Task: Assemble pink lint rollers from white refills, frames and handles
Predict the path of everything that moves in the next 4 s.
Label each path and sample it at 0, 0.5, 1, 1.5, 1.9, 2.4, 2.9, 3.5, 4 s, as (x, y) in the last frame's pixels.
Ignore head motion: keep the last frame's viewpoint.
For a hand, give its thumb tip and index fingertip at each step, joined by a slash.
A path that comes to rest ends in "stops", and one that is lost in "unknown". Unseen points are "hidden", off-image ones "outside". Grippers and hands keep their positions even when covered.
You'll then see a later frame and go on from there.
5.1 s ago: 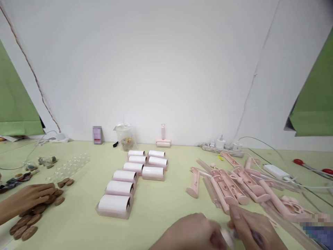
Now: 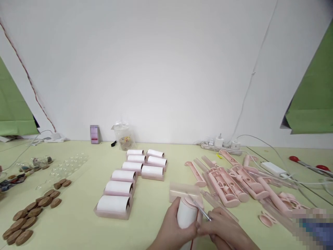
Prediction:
white refill roll: (186, 213) (182, 210) (179, 206) (177, 202) (176, 201) (182, 186) (184, 175) (184, 177) (185, 175)
thin metal prying tool: (202, 211) (203, 215) (195, 214) (197, 215) (197, 217) (226, 195) (213, 160) (192, 163) (200, 165)
left hand: (200, 226)/(196, 206) (194, 216)/(190, 203) (189, 207)/(179, 201) (179, 205)/(176, 198) (180, 204)/(176, 196) (185, 192)/(180, 183) (186, 181)/(183, 170) (188, 184)/(184, 168) (191, 182)/(186, 166)
right hand: (208, 231)/(202, 240) (206, 235)/(201, 241) (199, 229)/(192, 232) (207, 234)/(202, 243) (206, 236)/(200, 244) (217, 184)/(221, 191) (208, 149)/(209, 160) (195, 161)/(198, 163) (196, 164)/(195, 167)

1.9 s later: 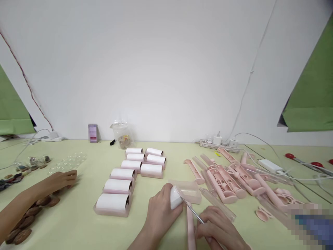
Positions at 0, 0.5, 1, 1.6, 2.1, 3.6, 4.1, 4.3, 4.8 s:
pink lint roller frame: (191, 228) (191, 228) (191, 228) (191, 228) (191, 228) (191, 220) (181, 209) (183, 212) (189, 216)
white refill roll: (175, 199) (181, 184) (182, 172) (183, 175) (184, 172) (149, 179) stops
clear pink roller handle: hidden (214, 237) (214, 237) (214, 237) (214, 237) hidden (198, 196) (202, 201) (212, 208)
pink heart-shaped handle cap: hidden hidden hidden hidden (246, 246) hidden (212, 188) (219, 196) (233, 202)
thin metal prying tool: (195, 213) (224, 192) (212, 157) (191, 161) (199, 162) hidden (265, 193) (257, 202) (248, 195)
left hand: (179, 201)/(175, 193) (183, 190)/(178, 181) (185, 178)/(182, 168) (186, 181)/(183, 165) (189, 179)/(185, 164) (188, 191)/(182, 190) (188, 191)/(179, 197) (193, 195)/(182, 200) (202, 213)/(191, 205)
right hand: (204, 232)/(199, 240) (215, 181)/(219, 188) (206, 146)/(207, 158) (194, 158)/(197, 161) (195, 162)/(194, 165) (207, 225)/(201, 219) (270, 180)/(279, 197) (259, 194)/(270, 213) (229, 188)/(225, 190)

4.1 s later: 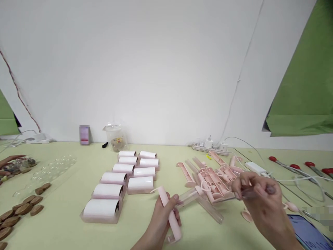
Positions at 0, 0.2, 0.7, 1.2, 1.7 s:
pink lint roller frame: (170, 212) (173, 216) (177, 220) (171, 223) (167, 217)
clear pink roller handle: (187, 199) (192, 204) (200, 211) (192, 207) (185, 204)
pink heart-shaped handle cap: (200, 190) (207, 198) (219, 204) (231, 205) hidden
thin metal prying tool: (247, 194) (240, 203) (233, 197) (231, 186) hidden
left hand: (179, 195)/(170, 201) (183, 198)/(173, 203) (190, 216)/(181, 208) (180, 240)/(191, 229) (174, 220)/(182, 203)
right hand: (251, 182)/(259, 197) (242, 196)/(251, 213) (216, 190)/(213, 192) (217, 184)/(230, 211) (215, 158)/(220, 168)

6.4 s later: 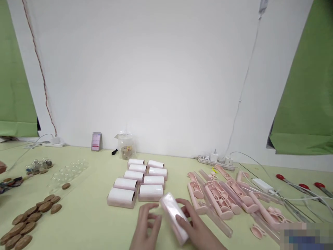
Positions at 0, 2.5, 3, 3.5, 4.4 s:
pink lint roller frame: (195, 197) (195, 197) (195, 197) (195, 197) (186, 184)
white refill roll: (174, 215) (192, 219) (197, 218) (203, 217) (167, 206)
translucent pink roller cover: (175, 224) (190, 207) stops
left hand: (161, 214)/(159, 208) (187, 215)/(189, 202) unknown

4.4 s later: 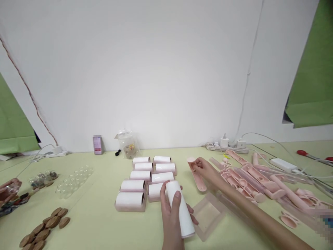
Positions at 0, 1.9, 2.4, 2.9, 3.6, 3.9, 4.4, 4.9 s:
pink lint roller frame: (197, 176) hidden hidden (230, 226) (215, 188) (201, 213) (211, 223) (215, 225)
white refill roll: (180, 208) hidden hidden (215, 236) (217, 203) (197, 222) (215, 237) (216, 238)
translucent pink roller cover: (208, 215) (208, 215) (208, 215) (208, 215) (211, 219) (215, 236) (218, 243) (219, 245)

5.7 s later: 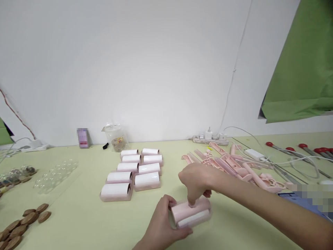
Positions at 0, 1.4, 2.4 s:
pink lint roller frame: (190, 209) (201, 215) (200, 216)
white refill roll: (193, 218) (198, 225) (198, 228)
translucent pink roller cover: (194, 223) (194, 231) (197, 233)
left hand: (188, 234)/(176, 207) (204, 192)/(203, 199) (173, 174)/(197, 196)
right hand: (195, 203)/(201, 198) (215, 163)/(218, 168) (188, 188)/(184, 178)

